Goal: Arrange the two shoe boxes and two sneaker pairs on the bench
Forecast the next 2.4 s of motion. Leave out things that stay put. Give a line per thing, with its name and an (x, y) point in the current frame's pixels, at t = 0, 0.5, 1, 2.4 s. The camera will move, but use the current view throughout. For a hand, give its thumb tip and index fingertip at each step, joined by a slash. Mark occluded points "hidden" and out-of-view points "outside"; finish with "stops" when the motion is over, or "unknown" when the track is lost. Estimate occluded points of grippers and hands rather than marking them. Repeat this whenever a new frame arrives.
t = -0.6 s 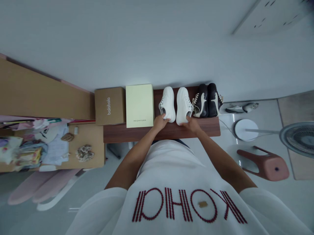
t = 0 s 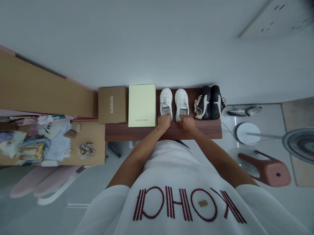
left hand: (170, 120)/(169, 118) (168, 119)/(168, 118) (172, 117)/(171, 112) unknown
right hand: (179, 122)/(180, 120) (177, 120)/(178, 118) (178, 119)/(178, 118) (210, 118)/(211, 116)

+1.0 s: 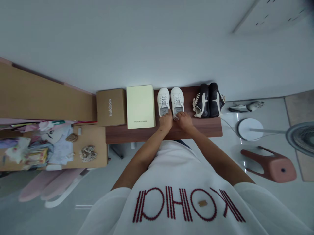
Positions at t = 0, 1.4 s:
right hand: (177, 119)/(177, 118) (210, 116)/(211, 114)

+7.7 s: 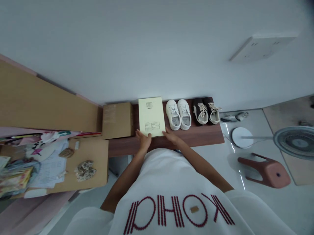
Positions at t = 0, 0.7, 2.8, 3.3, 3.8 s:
white sneaker: (184, 114) (190, 113) (190, 122) stops
left hand: (149, 136)/(138, 130) (177, 123)/(177, 122) (209, 125)/(205, 120) (158, 161)/(155, 156) (135, 152)/(135, 145)
right hand: (161, 131)/(162, 126) (195, 121)/(194, 124) (220, 118)/(219, 120) (204, 153)/(202, 151) (171, 143)/(169, 138)

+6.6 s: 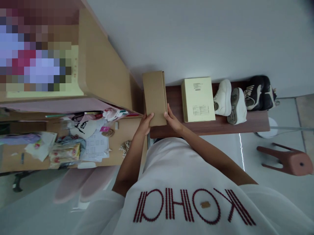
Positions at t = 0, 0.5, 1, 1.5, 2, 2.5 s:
brown balabala shoe box: (155, 98) (157, 103) (164, 101) (162, 100) stops
left hand: (154, 113)/(154, 108) (155, 114)/(155, 111) (154, 113)/(159, 114) (151, 115)/(148, 113) (153, 114)/(147, 110) (153, 115)/(148, 110)

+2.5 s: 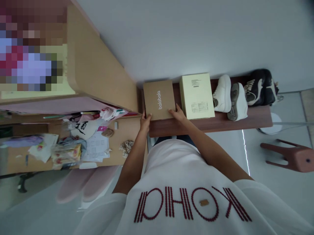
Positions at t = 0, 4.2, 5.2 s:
pale yellow shoe box: (198, 96) (198, 98) (190, 99)
left hand: (151, 113)/(146, 109) (190, 110)/(188, 110) (182, 109)/(179, 106)
right hand: (167, 109)/(174, 103) (214, 105)/(210, 99) (202, 105)/(197, 102)

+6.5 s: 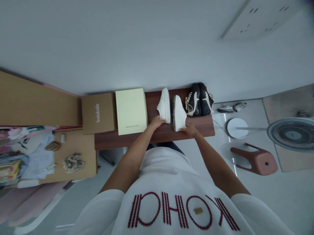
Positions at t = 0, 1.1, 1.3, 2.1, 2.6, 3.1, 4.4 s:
white sneaker: (164, 106) (156, 105) (155, 105) stops
white sneaker: (179, 114) (172, 105) (170, 105) (168, 104) stops
black sneaker with cream laces: (193, 101) (193, 101) (193, 101) (193, 101) (193, 101) (192, 99) (187, 102)
black sneaker with cream laces: (206, 99) (206, 99) (206, 99) (206, 99) (205, 99) (204, 99) (199, 101)
left hand: (166, 122)/(164, 118) (162, 121)/(163, 119) (162, 120)/(162, 119) (159, 119)/(160, 118) (185, 119)/(186, 114) (194, 116)/(192, 114) (191, 114)/(191, 115)
right hand: (178, 130)/(181, 129) (169, 123)/(170, 121) (168, 122)/(168, 120) (167, 118)/(166, 118) (201, 114)/(206, 108) (200, 114)/(206, 113) (198, 115)/(197, 114)

